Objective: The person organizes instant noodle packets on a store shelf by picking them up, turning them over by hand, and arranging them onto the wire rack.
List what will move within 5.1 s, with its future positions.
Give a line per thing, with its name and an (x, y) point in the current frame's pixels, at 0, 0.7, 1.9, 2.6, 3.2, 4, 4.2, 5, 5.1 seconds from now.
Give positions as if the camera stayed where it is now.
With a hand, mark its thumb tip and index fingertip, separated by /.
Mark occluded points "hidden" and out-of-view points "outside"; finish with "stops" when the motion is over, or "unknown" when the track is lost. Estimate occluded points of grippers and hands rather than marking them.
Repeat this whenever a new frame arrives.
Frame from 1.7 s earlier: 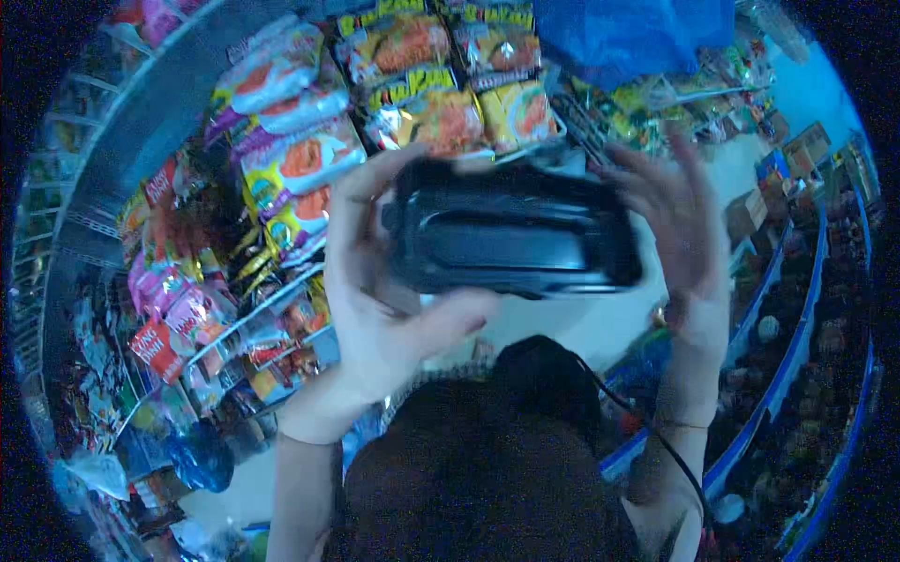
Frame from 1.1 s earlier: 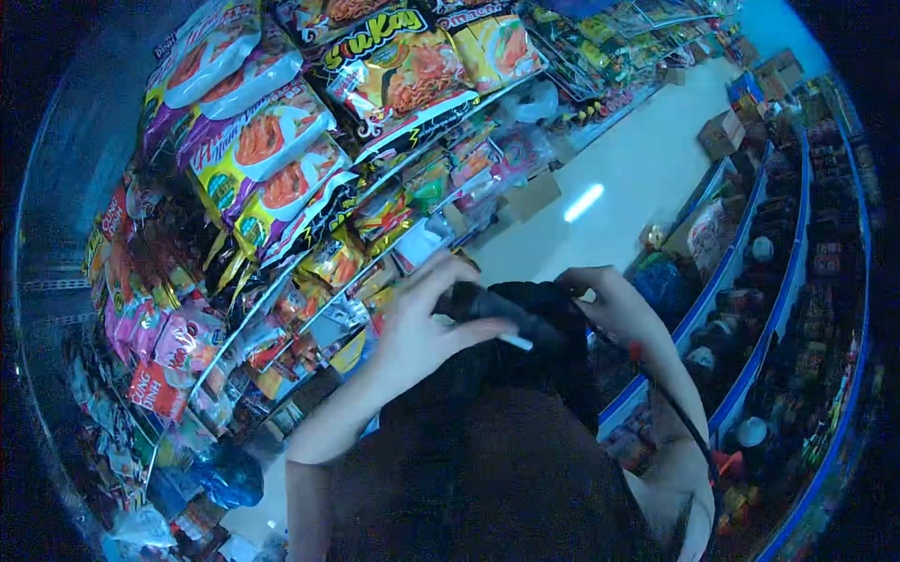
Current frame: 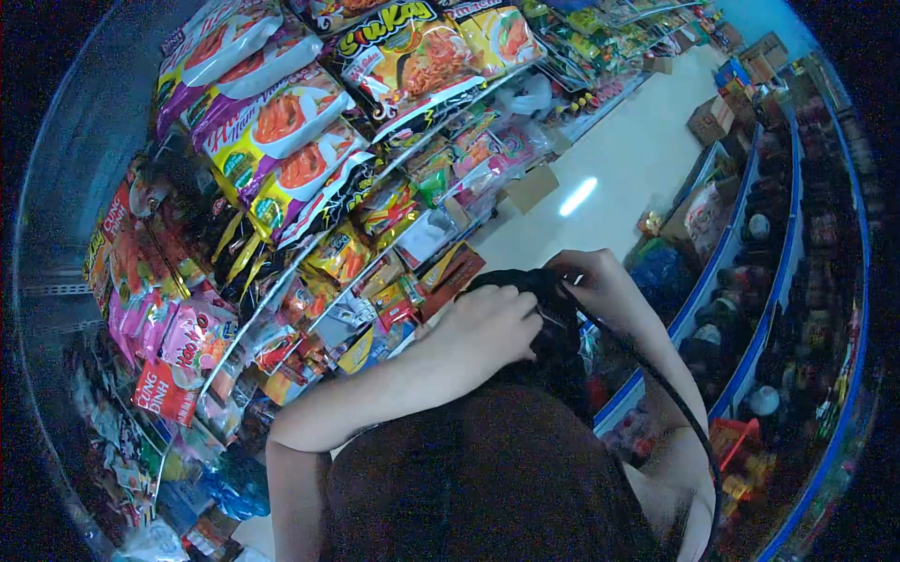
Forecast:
left hand: (531, 340)/(526, 317) (471, 305)/(481, 290) (468, 334)/(464, 316) (440, 334)/(443, 316) (401, 418)/(397, 416) (405, 418)/(410, 417) (429, 336)/(431, 339) (461, 372)/(461, 376) (461, 377)/(461, 382)
right hand: (558, 287)/(547, 272) (589, 355)/(577, 358) (495, 329)/(497, 316) (605, 363)/(592, 337) (486, 310)/(483, 311) (494, 311)/(492, 309) (474, 302)/(474, 299) (460, 361)/(466, 361) (468, 358)/(471, 359)

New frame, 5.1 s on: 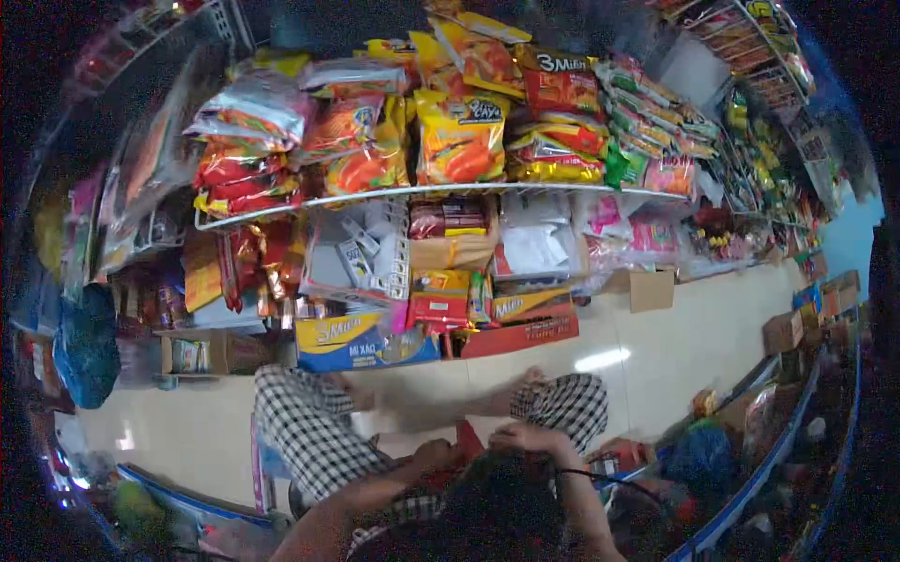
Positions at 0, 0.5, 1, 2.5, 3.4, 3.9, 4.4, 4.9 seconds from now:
pink Hao Hao noodle packet: (256, 105) (256, 105) (256, 105) (252, 100) (345, 220) (394, 307) (426, 318) (464, 346)
left hand: (455, 459)/(447, 465) (436, 410)/(431, 417) (436, 370)/(433, 368) (185, 109)/(170, 97) (267, 221)/(246, 196) (341, 305)/(343, 294) (445, 365)/(436, 358) (429, 360)/(417, 341)
right hand: (494, 439)/(491, 444) (526, 348)/(521, 357) (509, 369)/(500, 373) (396, 113)/(395, 99) (421, 197)/(435, 141) (474, 303)/(459, 289) (468, 308)/(459, 293) (497, 324)/(491, 315)

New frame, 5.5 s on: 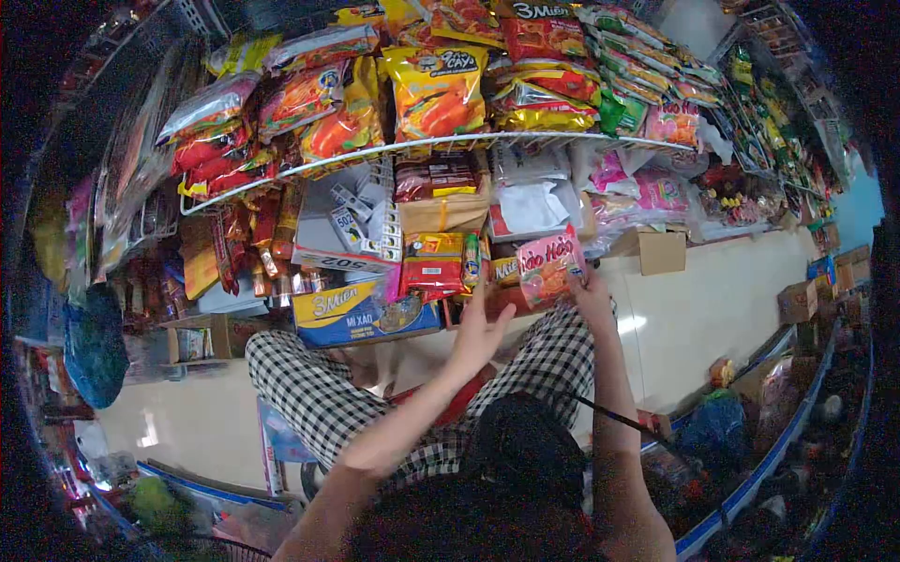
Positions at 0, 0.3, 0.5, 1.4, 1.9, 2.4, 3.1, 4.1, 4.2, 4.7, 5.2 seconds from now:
pink Hao Hao noodle packet: (550, 268) (519, 274) (514, 278) (474, 325) stops
pink Hao Hao noodle packet: (323, 45) (323, 45) (323, 45) (323, 47) (385, 200) (386, 259) (404, 288) (396, 254) (402, 251) (414, 245) (403, 259)
left hand: (512, 310)/(481, 271) (489, 314)/(466, 286) (493, 310)/(476, 275) (270, 75)/(271, 51) (293, 188)/(295, 167) (328, 294)/(337, 299) (350, 304)/(352, 284) (347, 308)/(349, 287) (332, 303)/(344, 278) (312, 303)/(341, 275) (318, 300)/(333, 288)
right hand: (564, 278)/(568, 270) (537, 283)/(546, 274) (531, 287)/(540, 275) (339, 44)/(349, 25) (466, 127)/(458, 99) (452, 253)/(420, 232) (464, 254)/(442, 238) (438, 276)/(427, 256) (440, 275)/(429, 255) (453, 265)/(444, 243) (440, 278)/(430, 253)

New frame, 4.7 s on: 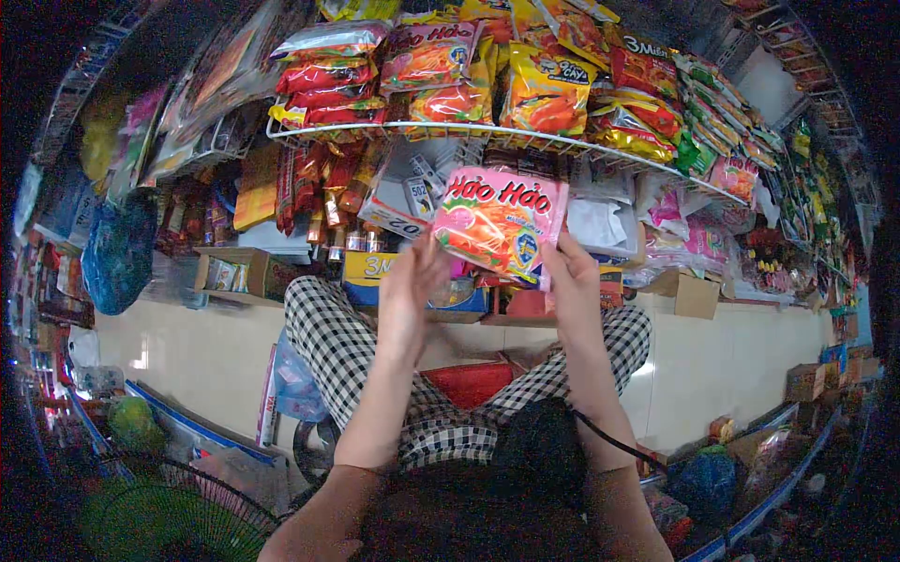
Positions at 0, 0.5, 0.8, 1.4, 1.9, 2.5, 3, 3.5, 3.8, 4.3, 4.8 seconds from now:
pink Hao Hao noodle packet: (498, 225) (482, 234) (479, 235) (466, 231) (466, 268) (512, 259) (485, 239) (481, 239) (479, 244) (409, 222) (512, 239)
left hand: (405, 247)/(433, 231) (408, 247)/(423, 241) (412, 253)/(422, 245) (399, 247)/(399, 247) (391, 236)/(396, 243) (460, 270)/(438, 232) (466, 246)/(474, 236) (434, 248)/(466, 236) (433, 253)/(470, 241) (418, 263)/(401, 232) (489, 255)/(461, 218)
right hand: (545, 245)/(538, 225) (531, 254)/(524, 231) (534, 253)/(527, 232) (532, 251)/(534, 256) (535, 255)/(523, 263) (554, 241)/(530, 245) (527, 242)/(548, 213) (525, 240)/(521, 223) (522, 242)/(515, 229) (509, 247)/(507, 223) (528, 229)/(520, 226)

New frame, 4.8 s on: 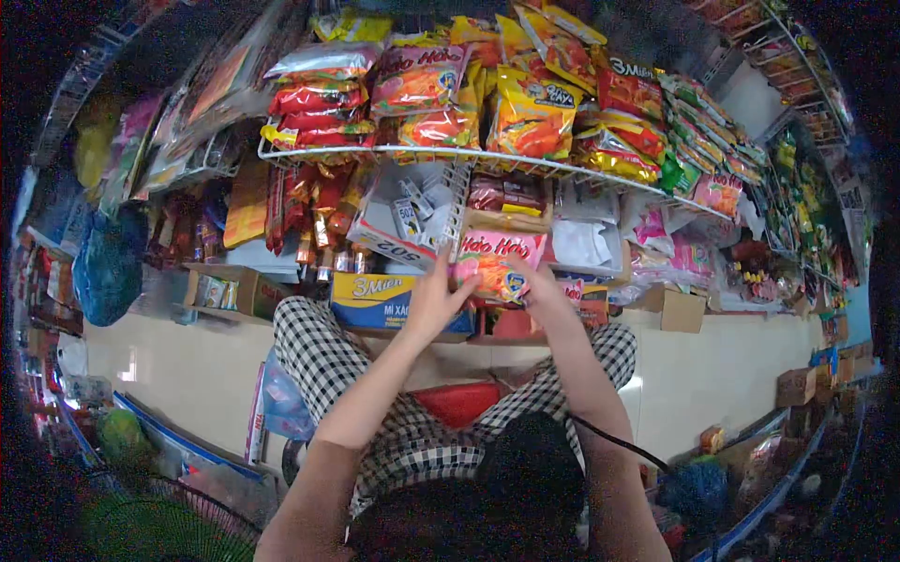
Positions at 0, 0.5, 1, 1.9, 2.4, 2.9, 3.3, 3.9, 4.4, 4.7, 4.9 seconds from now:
yellow Gau Cay noodle packet: (534, 115) (534, 115) (538, 115) (508, 175) (490, 215) (468, 208) (470, 223) (467, 227) (468, 230) (464, 230) (433, 209)
left hand: (476, 280)/(449, 244) (472, 249)/(464, 230) (526, 134)/(495, 93) (479, 181)/(456, 154) (454, 210)/(443, 192) (465, 221)/(454, 201) (431, 221)/(428, 212) (428, 222)/(430, 216) (426, 226)/(433, 220) (426, 228)/(428, 217) (439, 238)/(415, 207)
right hand: (513, 255)/(506, 251) (542, 224)/(547, 201) (555, 139)/(567, 120) (551, 210)/(562, 179) (517, 234)/(513, 215) (469, 269)/(485, 223) (523, 238)/(522, 218) (523, 236)/(503, 239) (519, 241)/(502, 241) (512, 245)/(510, 230) (503, 254)/(537, 208)

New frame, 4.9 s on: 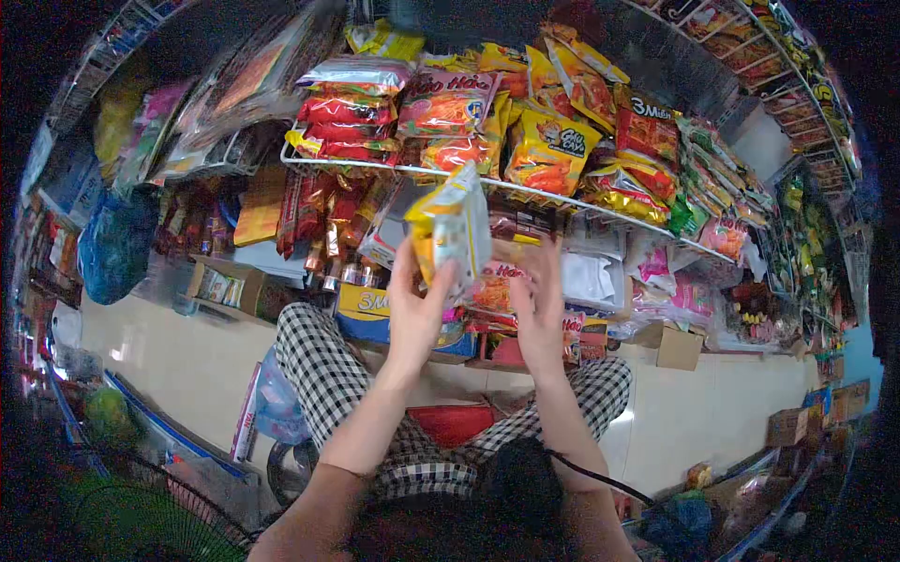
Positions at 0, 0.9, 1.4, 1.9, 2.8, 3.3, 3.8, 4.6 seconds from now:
yellow Gau Cay noodle packet: (450, 236) (502, 266) (459, 262) (488, 280) (501, 295) (479, 293) (475, 298) (462, 267)
left hand: (455, 265)/(435, 233) (464, 307)/(422, 260) (451, 311)/(431, 275) (448, 327)/(485, 301) (478, 351)/(459, 300) (404, 287)/(426, 281) (406, 282)/(443, 275) (405, 297)/(426, 285)
right hand: (513, 285)/(549, 244) (538, 277)/(528, 258) (508, 284)/(509, 265) (518, 289)/(516, 264) (550, 309)/(530, 262) (526, 299)/(516, 264) (498, 310)/(513, 268) (526, 288)/(513, 270)

